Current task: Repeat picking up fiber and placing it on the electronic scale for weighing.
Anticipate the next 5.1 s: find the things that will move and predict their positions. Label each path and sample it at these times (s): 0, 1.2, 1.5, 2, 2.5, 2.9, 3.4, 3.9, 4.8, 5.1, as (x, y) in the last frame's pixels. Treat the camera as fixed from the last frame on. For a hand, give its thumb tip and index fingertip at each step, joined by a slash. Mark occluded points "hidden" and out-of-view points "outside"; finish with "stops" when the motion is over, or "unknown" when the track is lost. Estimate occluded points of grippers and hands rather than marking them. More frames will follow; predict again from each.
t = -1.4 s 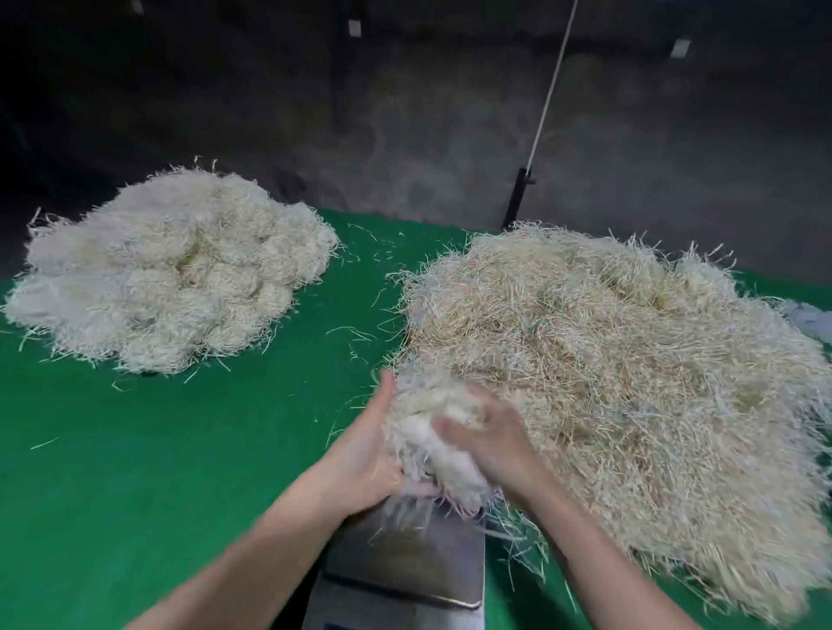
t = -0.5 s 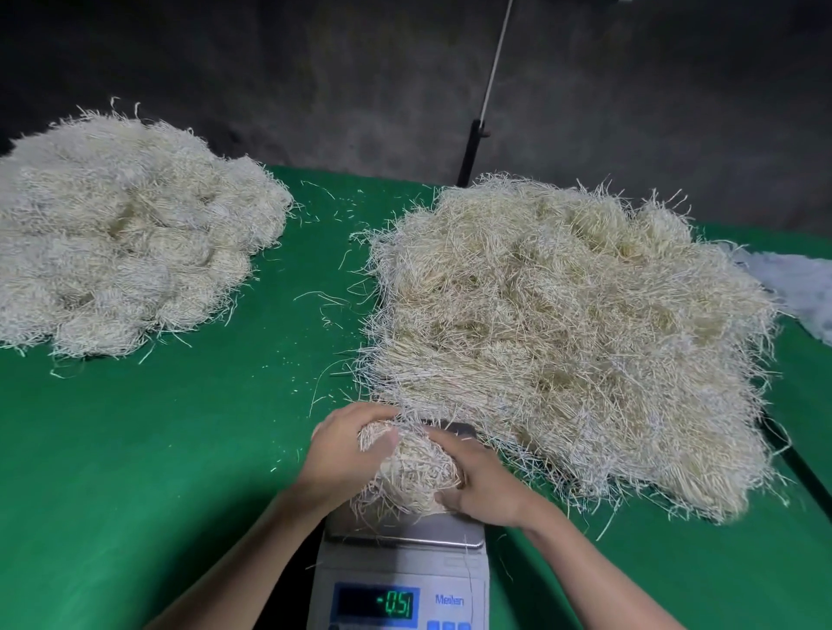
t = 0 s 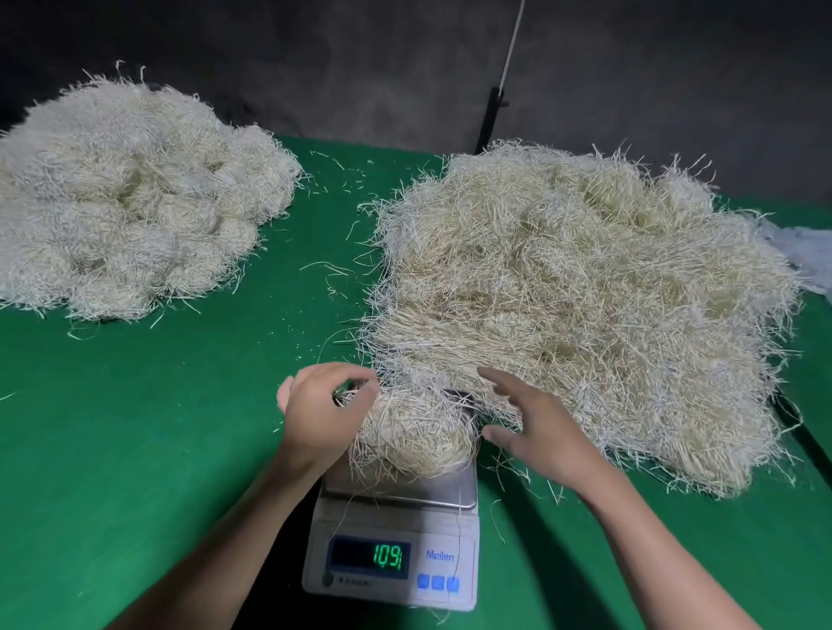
pale shredded fiber bundle: (410, 433) (410, 433) (410, 433) (398, 410) (447, 304) (460, 322) (459, 339) (450, 299) (476, 355) (469, 346)
left hand: (372, 377)/(375, 371) (372, 369)/(379, 365) (373, 377)/(373, 359) (386, 343)/(387, 344) (413, 255)/(434, 287) (433, 268)/(453, 301) (436, 254)/(436, 267) (421, 263)/(446, 291) (457, 284)/(456, 284) (448, 275)/(471, 305)
right hand: (478, 427)/(474, 361) (481, 417)/(459, 365) (427, 460)/(439, 353) (434, 418)/(394, 372) (432, 290)/(433, 308) (464, 264)/(463, 293) (467, 257)/(474, 228) (460, 301)/(451, 330) (526, 270)/(514, 254) (481, 280)/(476, 317)

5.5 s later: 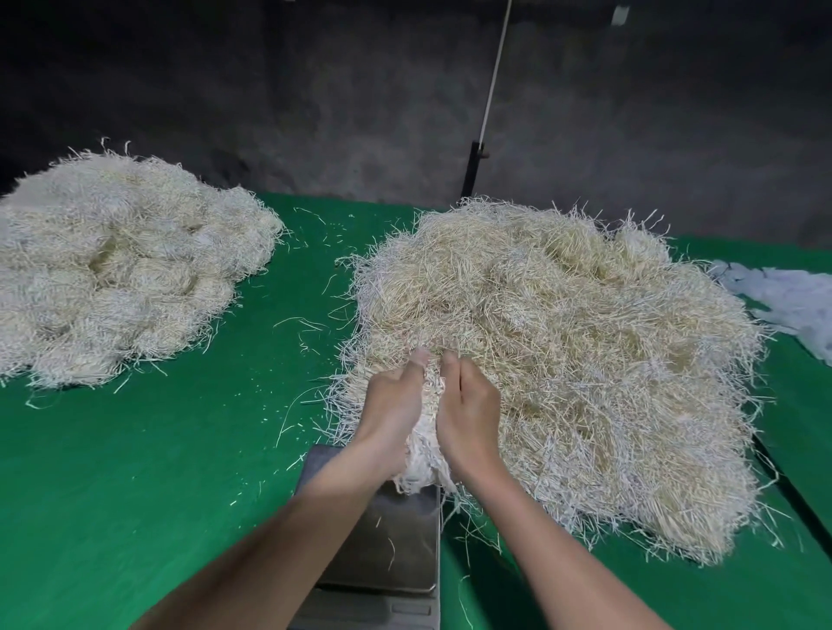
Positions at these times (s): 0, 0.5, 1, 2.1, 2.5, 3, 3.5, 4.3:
pale shredded fiber bundle: (424, 435) (445, 379) (399, 381) (438, 426) (413, 394) (434, 444) (438, 441) (415, 455)
left hand: (419, 345)/(417, 358) (386, 364)/(357, 369) (383, 358)/(400, 359) (414, 336)/(423, 353) (407, 355)/(426, 378) (413, 364)/(416, 382) (422, 337)/(424, 349) (404, 366)/(418, 372)
right hand: (453, 347)/(443, 381) (495, 318)/(503, 333) (403, 382)/(396, 383) (462, 361)/(457, 348) (410, 396)/(407, 403) (467, 388)/(459, 385) (439, 375)/(466, 368) (399, 414)/(424, 389)

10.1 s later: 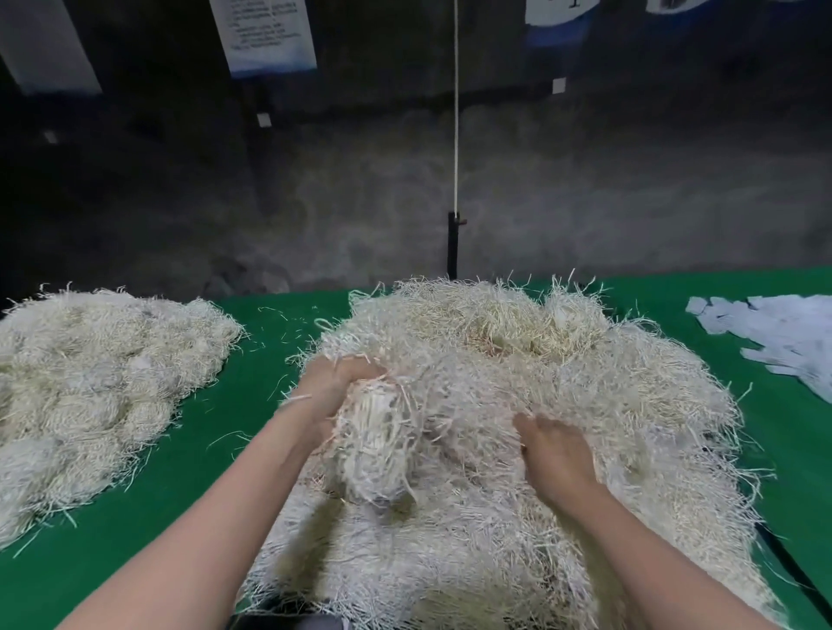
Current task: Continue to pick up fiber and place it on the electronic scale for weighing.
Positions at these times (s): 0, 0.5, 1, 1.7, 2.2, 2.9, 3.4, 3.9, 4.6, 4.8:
pale shredded fiber bundle: (373, 422) (313, 355) (292, 501) (300, 365) (180, 323) (296, 463) (223, 415) (100, 557) outside outside
left hand: (398, 367)/(385, 364) (326, 298)/(314, 306) (339, 495)/(337, 476) (305, 321)/(307, 327) (175, 270)/(203, 274) (330, 410)/(328, 379) (231, 333)/(260, 334) (39, 410)/(177, 385) (114, 569)/(168, 518) (193, 619)/(208, 588)
right hand: (534, 440)/(513, 422) (423, 421)/(407, 347) (484, 428)/(445, 388) (505, 471)/(515, 421) (441, 443)/(428, 378) (369, 403)/(360, 401) (464, 463)/(460, 451) (197, 459)/(241, 442) outside/(265, 552) outside/(225, 586)

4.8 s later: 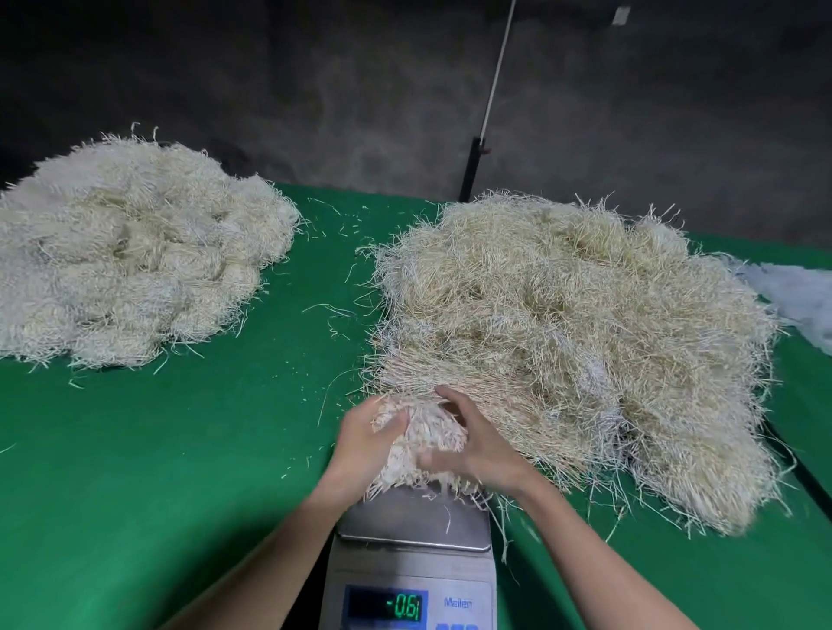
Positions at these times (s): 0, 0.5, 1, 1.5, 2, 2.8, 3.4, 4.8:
pale shredded fiber bundle: (419, 444) (420, 463) (428, 468) (431, 472) (431, 472) (431, 472) (415, 402) (473, 386)
left hand: (407, 407)/(403, 393) (396, 444)/(380, 405) (397, 435)/(399, 398) (370, 383)/(378, 385) (379, 391)/(387, 393) (379, 406)/(343, 387) (395, 352)/(401, 369) (440, 340)/(438, 365)
right hand: (411, 458)/(427, 390) (469, 468)/(458, 429) (462, 482)/(464, 421) (528, 400)/(511, 388) (524, 412)/(515, 406) (461, 471)/(494, 393) (390, 425)/(403, 361) (477, 352)/(472, 382)

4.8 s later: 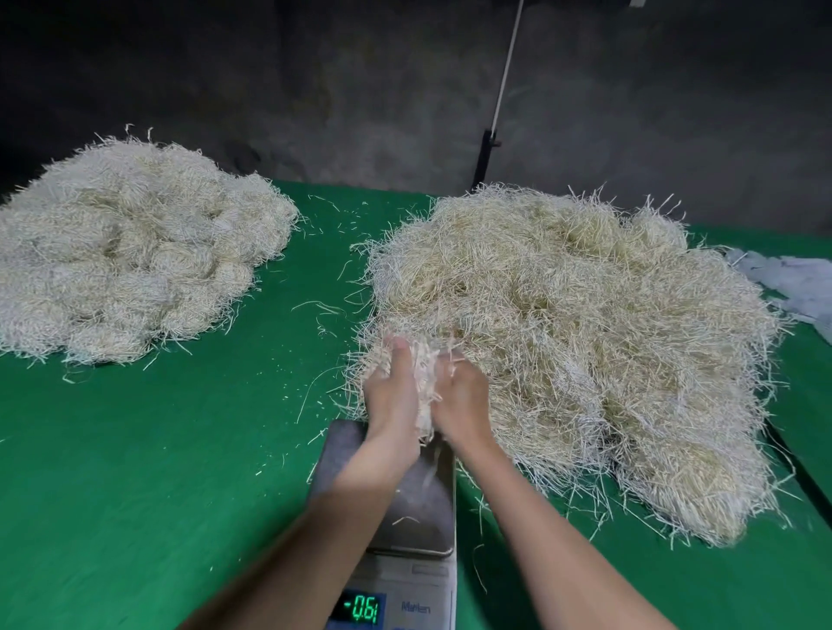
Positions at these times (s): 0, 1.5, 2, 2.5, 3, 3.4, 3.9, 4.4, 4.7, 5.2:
pale shredded fiber bundle: (424, 387) (428, 393) (435, 353) (419, 363) (433, 389) (438, 405) (436, 376) (421, 413) (408, 414) (435, 391)
left hand: (401, 339)/(406, 365) (416, 300)/(420, 321) (469, 364)/(397, 323) (384, 304)/(394, 331) (425, 334)/(436, 353) (422, 327)/(429, 347) (411, 324)/(452, 346) (386, 370)/(397, 377) (385, 335)/(399, 374) (422, 364)/(437, 388)
right hand: (440, 352)/(431, 383) (427, 307)/(426, 285) (477, 309)/(458, 330) (461, 329)/(443, 329) (433, 325)/(423, 354) (454, 345)/(446, 347) (459, 333)/(447, 345) (433, 363)/(420, 391) (429, 353)/(426, 328) (453, 361)/(444, 383)

